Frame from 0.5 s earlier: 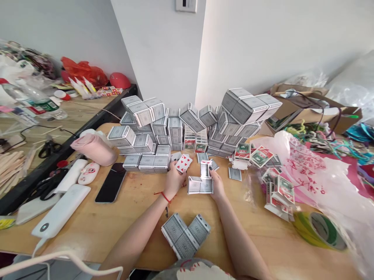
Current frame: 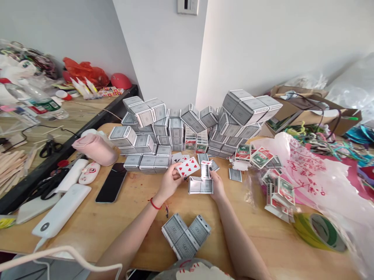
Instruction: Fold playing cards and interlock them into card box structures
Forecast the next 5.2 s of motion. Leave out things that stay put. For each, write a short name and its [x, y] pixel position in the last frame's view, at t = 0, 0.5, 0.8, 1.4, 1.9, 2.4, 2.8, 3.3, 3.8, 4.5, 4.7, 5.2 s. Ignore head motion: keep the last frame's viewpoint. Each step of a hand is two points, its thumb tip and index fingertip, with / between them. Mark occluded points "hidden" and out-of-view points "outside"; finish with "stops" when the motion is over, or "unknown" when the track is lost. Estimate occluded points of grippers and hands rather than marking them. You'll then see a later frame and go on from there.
red hearts playing card: [188, 167] [185, 166] [189, 171] [186, 175] [188, 175] [190, 176] [190, 176] [190, 177] [195, 177] [193, 176] [193, 177] [191, 180]
partly built gray card box structure: [202, 181] [201, 182] [199, 183] [197, 187] [196, 187] [195, 189] [195, 189] [192, 190] [196, 192] [191, 192] stops
left hand: [186, 178]/[182, 165] [180, 177]/[180, 163] [181, 180]/[185, 166] [182, 176]/[186, 168] [188, 175]/[191, 170] [193, 175]/[195, 170] [189, 178]/[187, 180] [191, 180]/[190, 181] [193, 179]/[196, 178] [196, 179]/[187, 183] [196, 178]/[188, 185] [192, 190]/[189, 189]
right hand: [210, 171]/[207, 170] [209, 171]/[207, 171] [208, 172]/[204, 170] [204, 174]/[201, 170] [203, 175]/[200, 169] [202, 175]/[198, 170] [202, 175]/[198, 171] [199, 177]/[195, 174] [202, 176]/[195, 173] [198, 178]/[193, 177] [199, 174]/[195, 179] [196, 175]/[194, 181]

